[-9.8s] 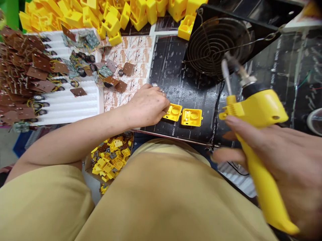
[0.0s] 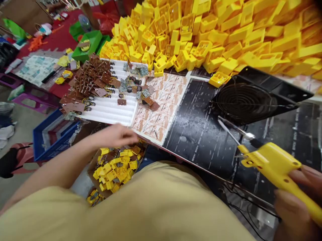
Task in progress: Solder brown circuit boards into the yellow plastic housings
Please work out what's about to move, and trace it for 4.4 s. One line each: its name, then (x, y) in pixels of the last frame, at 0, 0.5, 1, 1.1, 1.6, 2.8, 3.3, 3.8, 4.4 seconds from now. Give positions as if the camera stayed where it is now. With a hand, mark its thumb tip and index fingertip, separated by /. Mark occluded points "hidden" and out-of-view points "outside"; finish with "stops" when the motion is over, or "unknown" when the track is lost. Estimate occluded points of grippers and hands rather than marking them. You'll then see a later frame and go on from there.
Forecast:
yellow soldering gun: hidden hidden (300, 156) (289, 149) (243, 140) (225, 135) (206, 132) (216, 135) (233, 139)
yellow plastic housing: hidden hidden (196, 135) (198, 136) (215, 146) (208, 149) hidden hidden (217, 151)
yellow plastic housing: hidden hidden (185, 133) (182, 135) (178, 132) (178, 138) (190, 141) (197, 142) (200, 143)
yellow plastic housing: hidden hidden (161, 97) (161, 97) (161, 97) (161, 97) (169, 98) (183, 139) (183, 139)

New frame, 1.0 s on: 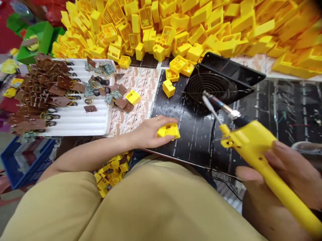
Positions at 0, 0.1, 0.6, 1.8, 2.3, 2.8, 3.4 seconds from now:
yellow soldering gun: (253, 144) (244, 139) (211, 132) (196, 129) (179, 129) (189, 129) (202, 132)
yellow plastic housing: (173, 131) (174, 132) (191, 140) (184, 143) hidden hidden (192, 144)
yellow plastic housing: (162, 132) (158, 135) (154, 133) (156, 138) (167, 139) (174, 139) (177, 140)
yellow plastic housing: (133, 97) (133, 97) (133, 97) (133, 97) (141, 97) (162, 137) (162, 137)
left hand: (172, 135)/(175, 123) (176, 132)/(177, 122) (165, 135)/(168, 121) (159, 146)/(160, 129) (143, 101)/(144, 92) (156, 117)/(148, 110) (130, 115)/(136, 110)
right hand: (228, 165)/(261, 149) (213, 156)/(224, 143) (189, 146)/(194, 140) (178, 150)/(181, 138) (171, 147)/(169, 138) (174, 146)/(174, 137) (183, 147)/(184, 137)

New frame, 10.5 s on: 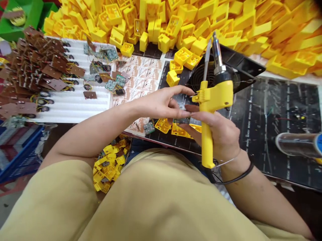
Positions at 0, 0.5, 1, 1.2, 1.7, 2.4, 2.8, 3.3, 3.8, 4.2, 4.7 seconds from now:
yellow soldering gun: (211, 100) (242, 96) (229, 105) (196, 114) (221, 120) (196, 111) (229, 118) (222, 147) (211, 145) (219, 145) (257, 138)
green and brown circuit board: (182, 118) (195, 106) (175, 113) (168, 116) (153, 124) (163, 129) (164, 127) stops
left hand: (189, 115)/(194, 97) (182, 112)/(188, 105) (183, 97)/(187, 100) (170, 112)/(173, 113) (165, 116)/(162, 118) (174, 122)/(173, 124) (169, 115)/(170, 118) (171, 114)/(172, 117) (173, 115)/(172, 118) stops
right hand: (182, 126)/(188, 115) (186, 116)/(205, 105) (183, 129)/(198, 115) (179, 133)/(183, 124) (191, 133)/(199, 130) (184, 126)/(179, 122) (201, 134)/(206, 132) (227, 161)/(232, 142) (214, 158)/(210, 156) (215, 160)/(221, 157) (227, 161)/(253, 135)

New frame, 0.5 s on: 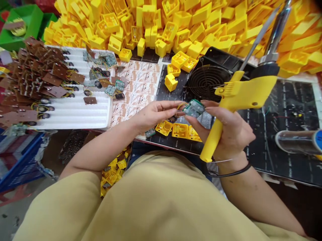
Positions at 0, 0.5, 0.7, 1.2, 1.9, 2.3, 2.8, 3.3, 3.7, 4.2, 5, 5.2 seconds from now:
yellow soldering gun: (239, 97) (227, 107) (195, 116) (221, 121) (195, 113) (228, 119) (223, 148) (212, 146) (219, 146) (257, 138) (214, 116) (200, 112)
green and brown circuit board: (194, 108) (174, 115) (168, 118) (153, 126) (163, 132) (165, 130) (165, 129) (166, 129) (166, 130) (167, 128) (198, 119) (185, 117)
left hand: (182, 115)/(187, 107) (182, 99)/(186, 103) (169, 115)/(172, 115) (165, 119)/(162, 121) (174, 124)/(173, 126) (169, 117)/(170, 120) (171, 116)/(172, 119) (172, 117)/(172, 120) (172, 118)/(172, 121) (173, 118)/(173, 121) (176, 121)/(182, 117) (175, 121)/(176, 118)
right hand: (186, 118)/(204, 107) (183, 132)/(197, 117) (180, 135)/(183, 126) (192, 135)/(200, 132) (184, 128)/(179, 125) (201, 136)/(206, 134) (229, 162)/(233, 143) (215, 159)/(211, 158) (217, 161)/(223, 158) (228, 161)/(253, 135) (192, 130)/(193, 127) (188, 126)/(183, 123)

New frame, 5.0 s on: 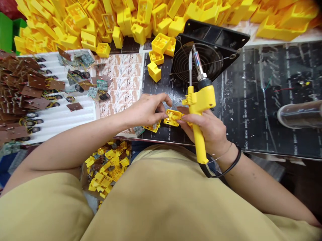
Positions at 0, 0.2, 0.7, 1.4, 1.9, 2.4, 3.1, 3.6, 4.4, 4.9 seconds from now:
yellow soldering gun: (200, 104) (184, 102) (186, 102) (179, 101) (185, 103) (233, 139) (205, 138) (217, 135) (212, 112) (207, 108)
yellow plastic housing: (187, 124) (187, 124) (187, 124) (187, 124) (187, 124) (187, 124) (187, 124) (187, 124) (193, 121) (193, 119)
green and brown circuit board: (183, 110) (171, 109) (169, 108) (167, 107) (157, 103) (147, 100) stops
left hand: (164, 115)/(170, 109) (163, 115)/(163, 112) (162, 116)/(162, 116) (163, 114)/(162, 113) (161, 114)/(161, 118) (162, 118)/(160, 121) (164, 118)/(160, 122) (164, 117)/(159, 122) (164, 116)/(159, 120) (169, 126)/(171, 114)
right hand: (180, 122)/(178, 120) (175, 119)/(168, 116) (176, 118)/(170, 116) (170, 118)/(164, 114) (176, 120)/(173, 119) (238, 154)/(247, 125) (212, 152)/(213, 147) (222, 152)/(226, 148) (195, 131)/(198, 126) (195, 125)/(195, 121)

